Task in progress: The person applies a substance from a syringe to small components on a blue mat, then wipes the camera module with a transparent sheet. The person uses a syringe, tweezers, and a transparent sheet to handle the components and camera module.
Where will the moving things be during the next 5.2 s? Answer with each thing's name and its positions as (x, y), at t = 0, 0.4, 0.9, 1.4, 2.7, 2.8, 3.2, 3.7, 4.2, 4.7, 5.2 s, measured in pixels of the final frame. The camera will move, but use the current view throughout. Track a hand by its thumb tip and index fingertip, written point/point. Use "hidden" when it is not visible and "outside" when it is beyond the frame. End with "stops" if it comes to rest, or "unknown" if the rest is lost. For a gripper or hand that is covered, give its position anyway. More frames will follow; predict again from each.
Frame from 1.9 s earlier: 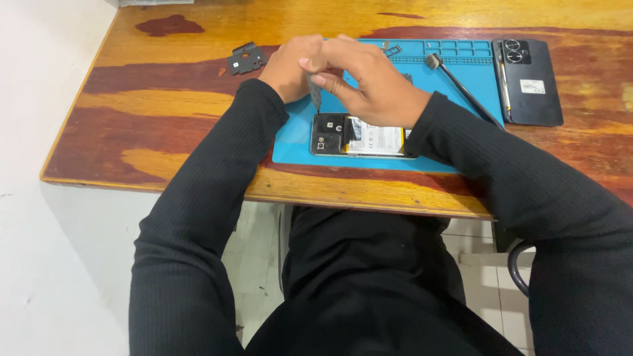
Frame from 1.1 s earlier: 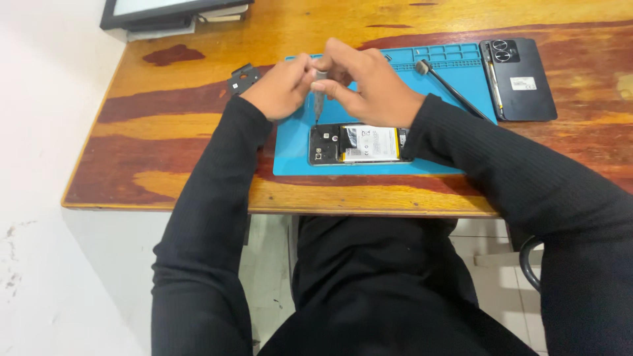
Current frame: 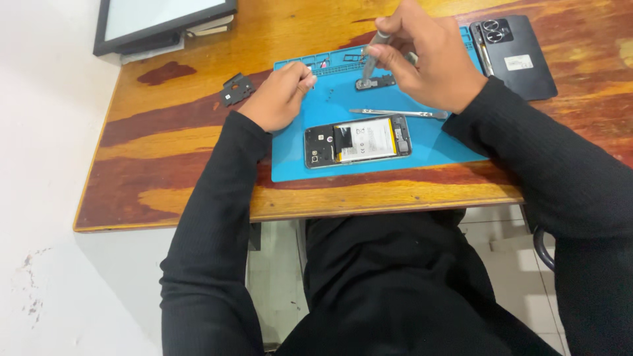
grey precision screwdriver: (373, 56) (365, 63) (362, 59) (368, 50) (354, 66) (354, 67) (355, 65) (354, 66) (329, 127) (324, 135) (323, 136)
left hand: (314, 80)/(305, 83) (314, 83)/(306, 85) (327, 95)/(314, 103) (319, 85)/(317, 96) (310, 54)/(321, 77) (312, 54)/(321, 78) (312, 55)/(323, 76) (322, 67)/(324, 87) (293, 172)/(306, 158) (297, 175)/(306, 157) (298, 176)/(305, 160)
right hand: (376, 49)/(388, 33) (366, 54)/(386, 41) (370, 51)/(389, 40) (377, 40)/(397, 30) (366, 72)/(386, 53) (366, 74)/(386, 56) (366, 72)/(387, 55) (366, 66)/(389, 52) (339, 117)/(355, 103) (332, 130)/(341, 118) (329, 135)/(336, 120)

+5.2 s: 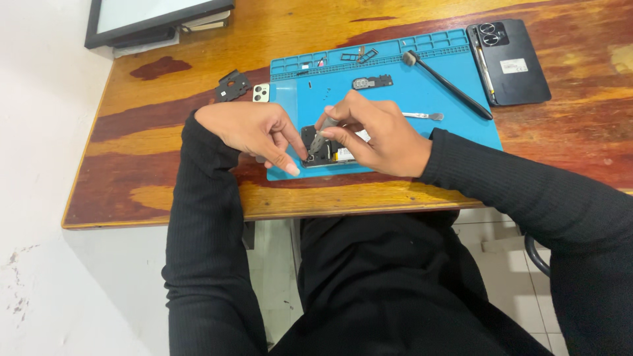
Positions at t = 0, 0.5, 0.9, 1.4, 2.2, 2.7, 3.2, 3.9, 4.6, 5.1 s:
grey precision screwdriver: (320, 135) (299, 139) (297, 134) (301, 134) (301, 135) (353, 54) (367, 43) (363, 48) stops
left hand: (295, 175)/(302, 159) (294, 121)/(292, 129) (300, 96)/(292, 102) (299, 93)/(292, 96) (316, 100)/(320, 91) (327, 95)/(321, 90) (324, 63)/(327, 81) (324, 62)/(327, 81) (321, 61)/(323, 83) (327, 71)/(329, 87)
right hand: (327, 134)/(334, 120) (321, 152)/(296, 125) (314, 139)/(288, 117) (314, 132)/(299, 119) (317, 145)/(299, 117) (360, 55)/(375, 24) (377, 50)/(402, 29) (375, 51)/(395, 33) (369, 59)/(385, 35) (375, 55)/(396, 38)

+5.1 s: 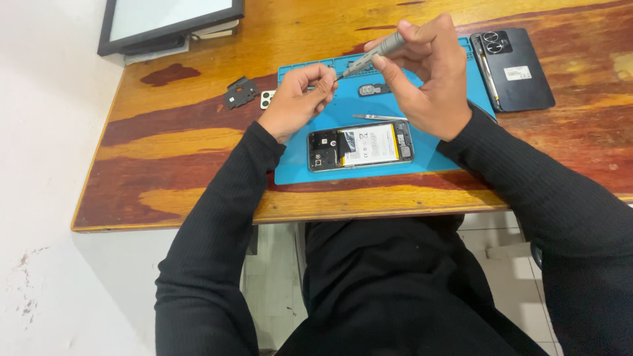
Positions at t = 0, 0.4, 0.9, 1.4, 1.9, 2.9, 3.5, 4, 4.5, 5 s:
grey precision screwdriver: (372, 56) (353, 92) (344, 106) (341, 110) (338, 116) (335, 117) (337, 121) (372, 62) stops
left hand: (334, 76)/(336, 92) (328, 124)/(336, 128) (328, 136)/(335, 138) (328, 137)/(334, 139) (326, 135)/(333, 138) (323, 105)/(329, 93) (330, 104)/(332, 97) (330, 76)/(326, 81) (331, 69)/(332, 84) (331, 70)/(331, 85)
right hand: (383, 60)/(405, 44) (362, 93)/(364, 62) (351, 112)/(344, 81) (348, 115)/(341, 84) (344, 119)/(334, 91) (355, 108)/(329, 97) (344, 133)/(331, 104) (372, 67)/(391, 47) (375, 64)/(402, 49) (375, 64)/(400, 44)

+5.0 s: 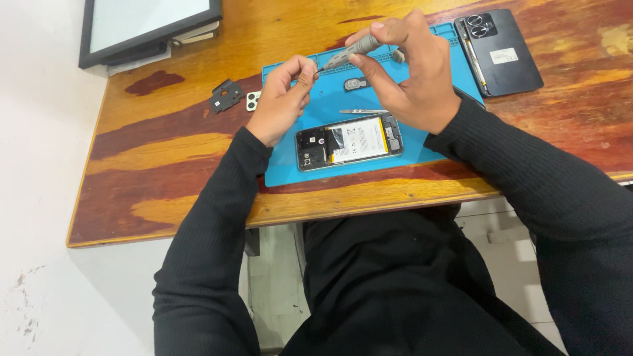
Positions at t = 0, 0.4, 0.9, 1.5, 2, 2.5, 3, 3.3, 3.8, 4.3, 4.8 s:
grey precision screwdriver: (351, 52) (351, 55) (352, 52) (401, 82) (392, 92) (387, 103) (389, 100) (389, 99) (389, 97) (389, 93) (382, 99)
left hand: (313, 67)/(315, 81) (314, 69)/(316, 84) (316, 71)/(319, 86) (382, 164)/(385, 136) (384, 166)/(384, 142) (332, 107)/(340, 86) (311, 94)/(317, 89) (314, 99)/(319, 93) (323, 93)/(317, 94) (318, 89)/(309, 90) (318, 90)/(306, 92)
right hand: (354, 57)/(377, 36) (353, 60)/(374, 43) (354, 54)/(377, 37) (406, 85)/(416, 59) (398, 100)/(400, 73) (394, 103)/(403, 89) (396, 97)/(410, 87) (394, 108)/(395, 80) (390, 110)/(391, 78) (388, 107)/(393, 74) (372, 113)/(380, 85)

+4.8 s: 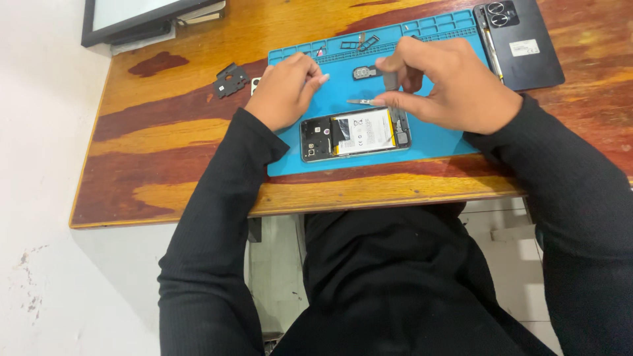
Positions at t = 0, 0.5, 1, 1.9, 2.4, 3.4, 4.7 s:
grey precision screwdriver: (392, 91) (404, 55) (398, 55) (393, 59) (391, 57) (382, 75) (325, 133)
left hand: (325, 78)/(313, 80) (338, 86)/(325, 90) (345, 80)/(341, 96) (345, 78)/(343, 95) (344, 78)/(345, 95) (339, 120)/(339, 130) (314, 97)/(324, 101)
right hand: (381, 105)/(390, 75) (401, 53)/(420, 20) (401, 54)/(435, 34) (397, 58)/(432, 40) (394, 56)/(430, 42) (379, 81)/(408, 58) (347, 156)/(317, 117)

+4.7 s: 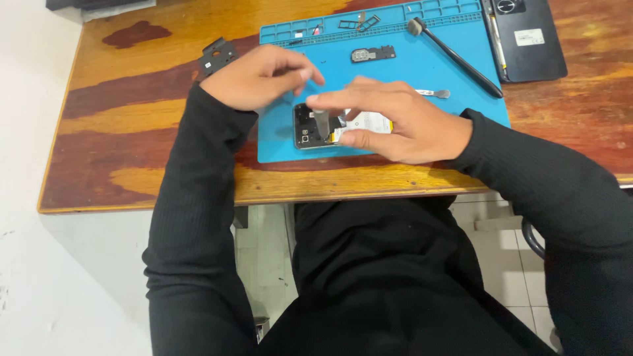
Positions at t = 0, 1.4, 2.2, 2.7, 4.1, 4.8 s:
grey precision screwdriver: (321, 120) (324, 120) (367, 50) (375, 37) (381, 32) (377, 30)
left hand: (309, 79)/(320, 85) (321, 66)/(322, 58) (312, 64)/(308, 59) (312, 48)/(301, 52) (326, 50)/(329, 56) (317, 31)/(316, 59)
right hand: (344, 145)/(313, 102) (344, 162)/(320, 105) (375, 59)/(397, 20) (381, 43)/(412, 6) (387, 39)/outside (383, 37)/(421, 22)

